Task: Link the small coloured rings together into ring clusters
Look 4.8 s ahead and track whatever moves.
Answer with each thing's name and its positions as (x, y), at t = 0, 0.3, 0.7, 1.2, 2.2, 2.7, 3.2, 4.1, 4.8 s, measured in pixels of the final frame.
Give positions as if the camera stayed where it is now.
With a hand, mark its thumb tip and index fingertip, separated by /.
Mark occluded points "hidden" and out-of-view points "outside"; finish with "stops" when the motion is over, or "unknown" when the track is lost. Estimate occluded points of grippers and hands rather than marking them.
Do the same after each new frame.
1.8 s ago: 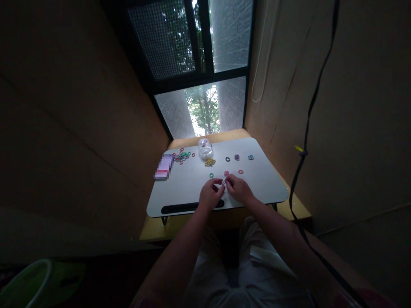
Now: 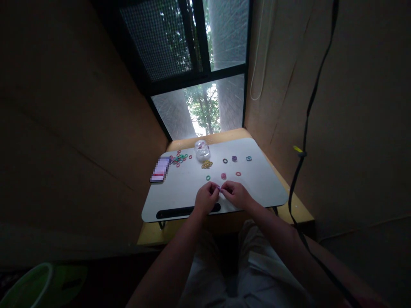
small purple ring: (220, 189) (220, 190) (222, 191) (227, 182) (234, 158) (235, 158) hidden hidden hidden
right hand: (222, 190)/(222, 193) (222, 192)/(224, 194) (225, 190)/(227, 192) (227, 183)/(230, 185) (234, 159)/(234, 156) (236, 160)/(235, 155) (246, 160)/(244, 158) (224, 166)/(223, 165) (221, 189)/(222, 193)

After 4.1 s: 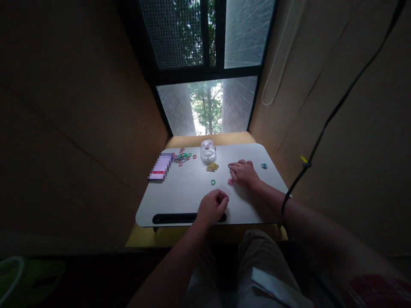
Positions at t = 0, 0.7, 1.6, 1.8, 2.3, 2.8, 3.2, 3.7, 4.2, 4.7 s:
small pink ring: hidden hidden hidden hidden (183, 163) (189, 184) (224, 190) (226, 192) stops
left hand: (226, 199)/(226, 200) (222, 196)/(220, 201) (205, 189)/(203, 194) (193, 183)/(191, 178) (192, 170)/(187, 164) (188, 184)/(188, 182) (223, 191)/(218, 188) (228, 195)/(223, 192) stops
right hand: (231, 171)/(229, 169) (228, 197)/(228, 201) (226, 200)/(228, 204) (226, 200)/(228, 204) (225, 199)/(227, 202) (225, 199)/(227, 202) (227, 195)/(226, 193) (228, 194)/(224, 192) (229, 194)/(228, 195) (230, 195)/(229, 196)

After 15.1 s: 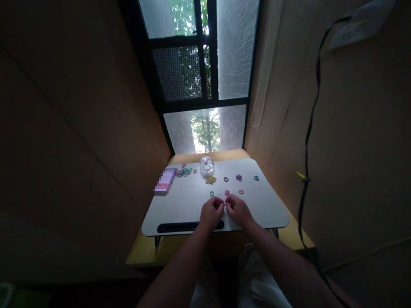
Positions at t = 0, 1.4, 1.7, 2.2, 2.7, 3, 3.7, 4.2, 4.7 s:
small pink ring: (225, 203) (225, 200) (230, 197) (228, 192) (227, 192) (228, 192) (228, 192) (228, 193) hidden
right hand: (227, 203)/(226, 204) (228, 201)/(227, 203) (227, 194)/(228, 198) (226, 190)/(228, 193) (226, 192)/(226, 185) (226, 191)/(225, 188) (227, 194)/(226, 191) (228, 195)/(227, 190) (231, 200)/(230, 199)

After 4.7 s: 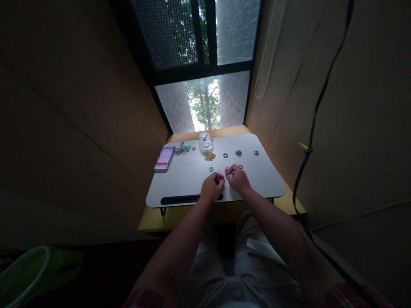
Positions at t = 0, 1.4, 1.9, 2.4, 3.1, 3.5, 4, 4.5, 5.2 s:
small reddish-pink ring: hidden hidden hidden (191, 153) (193, 166) (213, 176) (223, 177) stops
left hand: (223, 180)/(223, 179) (211, 172)/(211, 171) (195, 161)/(193, 156) (196, 157)/(193, 153) (192, 164)/(194, 163) (211, 176)/(212, 175) (221, 178)/(221, 176) (221, 179)/(222, 177) (224, 181)/(225, 179)
right hand: (230, 174)/(229, 173) (231, 174)/(230, 175) (229, 175)/(229, 176) (228, 175)/(227, 176) (228, 176)/(227, 176) (227, 176)/(226, 176) (225, 179)/(225, 179) (226, 180)/(227, 183) (226, 178)/(228, 181)

